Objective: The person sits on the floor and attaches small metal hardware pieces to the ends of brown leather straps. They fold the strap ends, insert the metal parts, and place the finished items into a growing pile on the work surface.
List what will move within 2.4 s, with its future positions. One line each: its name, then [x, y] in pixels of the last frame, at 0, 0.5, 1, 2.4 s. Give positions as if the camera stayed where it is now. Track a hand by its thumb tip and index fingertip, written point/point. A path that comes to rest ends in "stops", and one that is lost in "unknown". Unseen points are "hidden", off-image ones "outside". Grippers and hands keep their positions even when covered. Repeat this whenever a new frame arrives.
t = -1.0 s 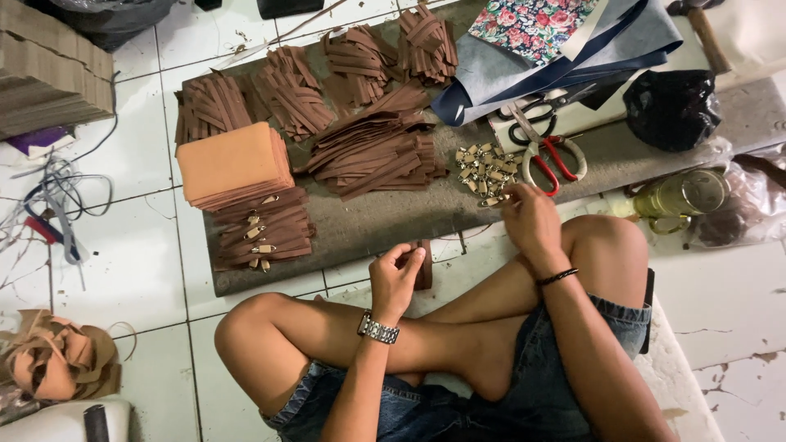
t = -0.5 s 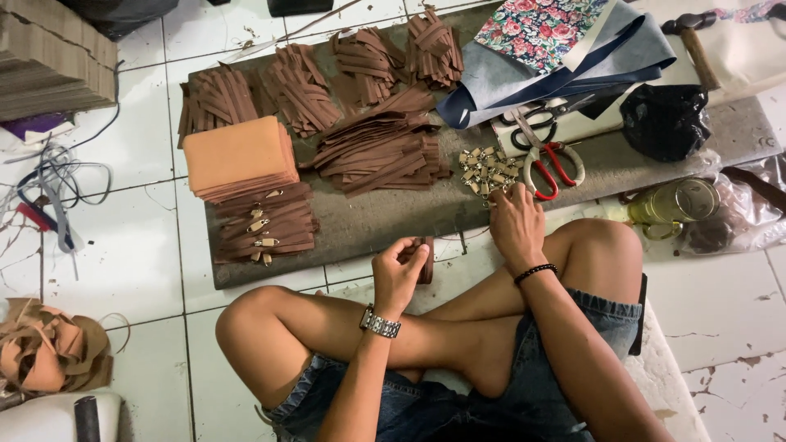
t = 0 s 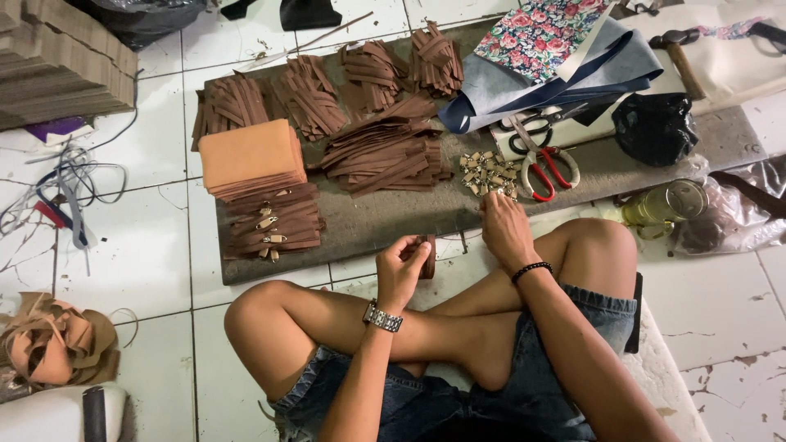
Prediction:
left hand: [428, 246]/[426, 245] [426, 246]/[424, 243] [432, 246]/[429, 244] [442, 254]/[439, 256]
right hand: [481, 216]/[484, 208] [452, 251]/[452, 243] [454, 243]/[452, 239] [451, 255]/[450, 251]

